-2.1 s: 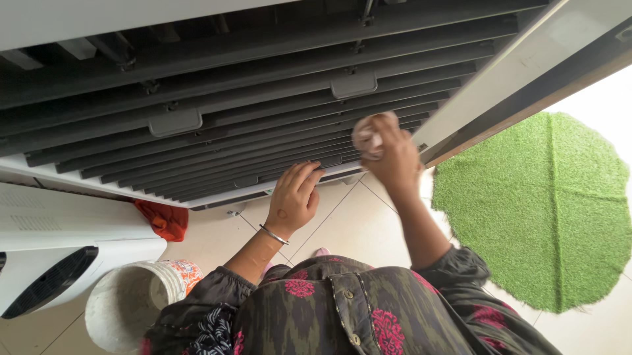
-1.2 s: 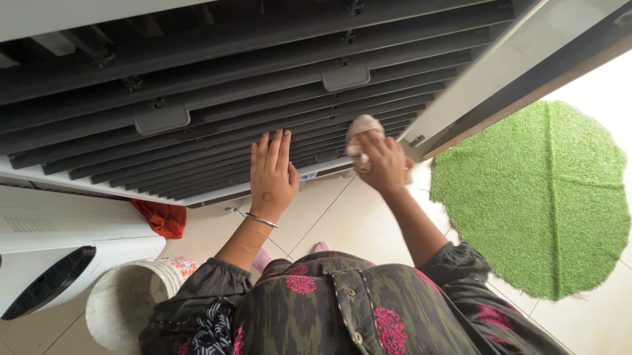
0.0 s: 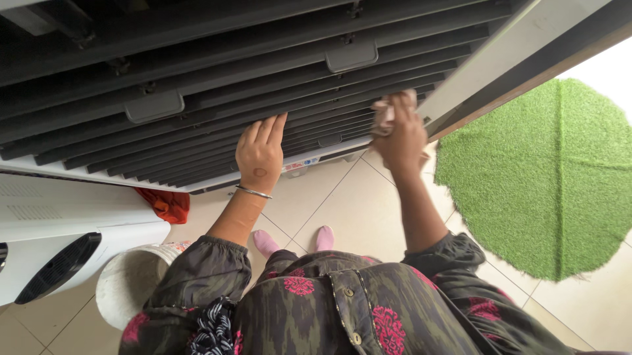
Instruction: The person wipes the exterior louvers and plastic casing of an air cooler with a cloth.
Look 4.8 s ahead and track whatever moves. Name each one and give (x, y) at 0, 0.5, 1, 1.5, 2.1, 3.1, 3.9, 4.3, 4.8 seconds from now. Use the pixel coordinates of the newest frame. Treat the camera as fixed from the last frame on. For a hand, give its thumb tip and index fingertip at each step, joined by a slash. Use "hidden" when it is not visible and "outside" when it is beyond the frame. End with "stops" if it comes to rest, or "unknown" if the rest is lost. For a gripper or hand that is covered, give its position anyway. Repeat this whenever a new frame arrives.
pale pink cloth: (389, 114) (367, 120) (302, 136) (286, 130) (302, 127) (220, 143) (188, 150) (238, 146) (164, 157)
left hand: (277, 126)/(283, 111) (282, 127)/(285, 111) (287, 134)/(291, 111) (277, 151)/(279, 125) (273, 148)/(271, 122) (201, 162)/(178, 133) (199, 164)/(160, 142) (232, 171)/(221, 144) (177, 187)/(157, 162)
right hand: (377, 136)/(394, 98) (356, 146)/(374, 103) (293, 156)/(293, 123) (285, 150)/(289, 110) (294, 152)/(297, 115) (223, 168)/(211, 129) (200, 180)/(179, 150) (237, 168)/(228, 145) (176, 188)/(160, 161)

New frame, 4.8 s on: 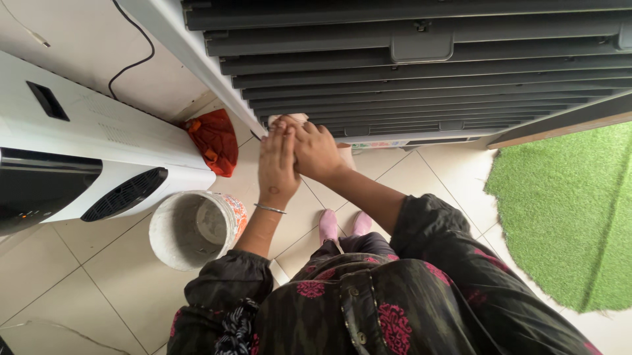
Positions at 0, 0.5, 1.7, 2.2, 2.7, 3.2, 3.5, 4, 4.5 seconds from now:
pale pink cloth: (288, 123) (362, 125) (462, 133) (495, 136) (563, 131) (539, 134) (495, 134) (427, 133) (427, 122)
left hand: (293, 155)/(289, 128) (345, 159)/(361, 133) (403, 159)/(424, 128) (415, 162)/(436, 133) (414, 164)/(436, 138) (409, 169)/(430, 142) (403, 166)/(421, 135) (378, 169)/(391, 136) (338, 153)/(338, 118)
right hand: (291, 156)/(284, 126) (360, 154)/(358, 128) (442, 167)/(464, 125) (477, 162)/(495, 132) (531, 137)/(587, 118) (499, 144)/(550, 121) (464, 150)/(502, 125) (405, 156)/(431, 122) (405, 152)/(422, 114)

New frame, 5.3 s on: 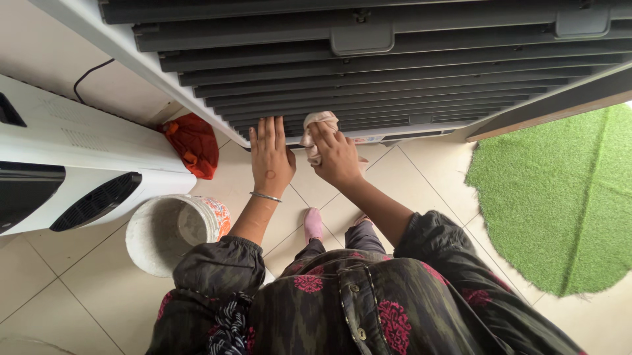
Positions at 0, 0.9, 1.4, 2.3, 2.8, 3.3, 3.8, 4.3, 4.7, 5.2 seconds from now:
pale pink cloth: (318, 132) (320, 135) (320, 134) (320, 134) (256, 126) (285, 135) (366, 128) (389, 128) (392, 135) (422, 140)
left hand: (285, 149)/(277, 116) (275, 132)/(275, 120) (273, 131)/(273, 117) (273, 132)/(274, 121) (249, 143)/(253, 127) (262, 150)/(265, 129) (281, 143)/(284, 119) (327, 151)/(338, 129) (358, 154)/(373, 132) (373, 157)/(391, 131)
right hand: (314, 162)/(313, 124) (318, 168)/(318, 123) (316, 168)/(318, 122) (317, 167)/(316, 123) (260, 157)/(257, 139) (286, 160)/(280, 132) (352, 160)/(368, 117) (376, 161)/(388, 119) (376, 165)/(392, 123) (410, 171)/(420, 136)

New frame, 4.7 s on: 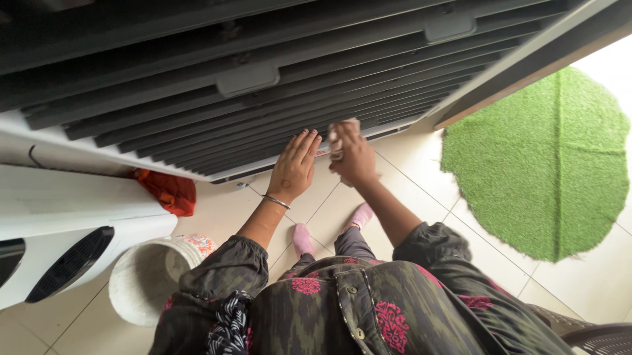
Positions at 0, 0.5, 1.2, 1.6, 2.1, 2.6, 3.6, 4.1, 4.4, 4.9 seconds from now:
pale pink cloth: (342, 136) (373, 136) (424, 126) (411, 127) (432, 139) (406, 136) (376, 152) (320, 148) (328, 146) (292, 154)
left hand: (310, 159)/(318, 136) (326, 159)/(335, 132) (327, 157)/(336, 132) (326, 160)/(335, 132) (317, 166)/(329, 142) (309, 170)/(318, 141) (296, 181)/(299, 152) (288, 183)/(290, 152) (283, 184)/(282, 154) (262, 187)/(256, 158)
right hand: (334, 167)/(339, 124) (368, 167)/(370, 133) (402, 143)/(431, 116) (391, 145)/(412, 113) (439, 130)/(438, 120) (401, 138)/(406, 128) (382, 142)/(381, 135) (305, 172)/(315, 147) (321, 170)/(330, 141) (290, 183)/(288, 151)

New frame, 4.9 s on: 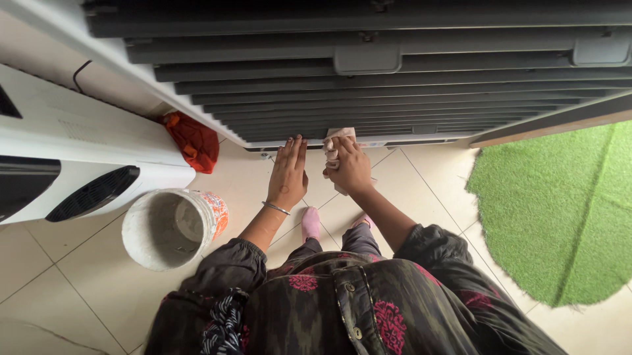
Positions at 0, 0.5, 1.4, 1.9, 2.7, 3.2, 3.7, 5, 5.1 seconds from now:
pale pink cloth: (338, 143) (322, 146) (312, 143) (353, 140) (383, 139) (375, 139) (381, 138) (252, 143) (255, 146)
left hand: (300, 171)/(302, 141) (279, 167)/(275, 135) (254, 137)/(255, 135) (256, 138)/(255, 135) (269, 136)/(261, 128) (271, 138)/(262, 128) (266, 143)/(256, 132) (253, 154)/(233, 135) (258, 158)/(241, 135)
right hand: (329, 172)/(334, 140) (315, 175)/(316, 145) (314, 177)/(315, 144) (345, 161)/(355, 133) (374, 155)/(385, 132) (362, 155)/(376, 129) (367, 160)/(378, 134) (256, 159)/(246, 141) (259, 158)/(253, 142)

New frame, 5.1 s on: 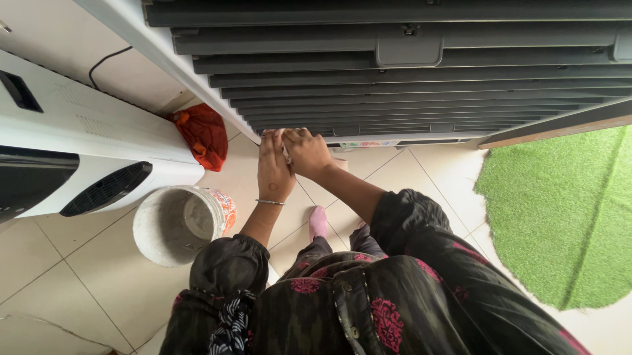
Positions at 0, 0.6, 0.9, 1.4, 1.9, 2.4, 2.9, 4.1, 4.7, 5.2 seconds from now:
pale pink cloth: (287, 143) (361, 137) (375, 131) (378, 117) (378, 115) (391, 105) (414, 105) (341, 116) (386, 104) (315, 111)
left hand: (291, 155)/(276, 132) (338, 161)/(345, 131) (342, 156)/(347, 126) (351, 128)/(347, 110) (354, 116)/(345, 107) (358, 104)/(342, 90) (369, 98)/(356, 80) (374, 122)/(368, 114) (359, 126)/(364, 117) (321, 114)/(315, 105)
right hand: (290, 156)/(286, 139) (365, 167)/(370, 132) (376, 159)/(381, 123) (383, 144)/(387, 113) (380, 131)/(387, 110) (391, 112)/(401, 100) (411, 99)/(426, 102) (344, 113)/(343, 106) (386, 117)/(393, 101) (324, 116)/(324, 102)

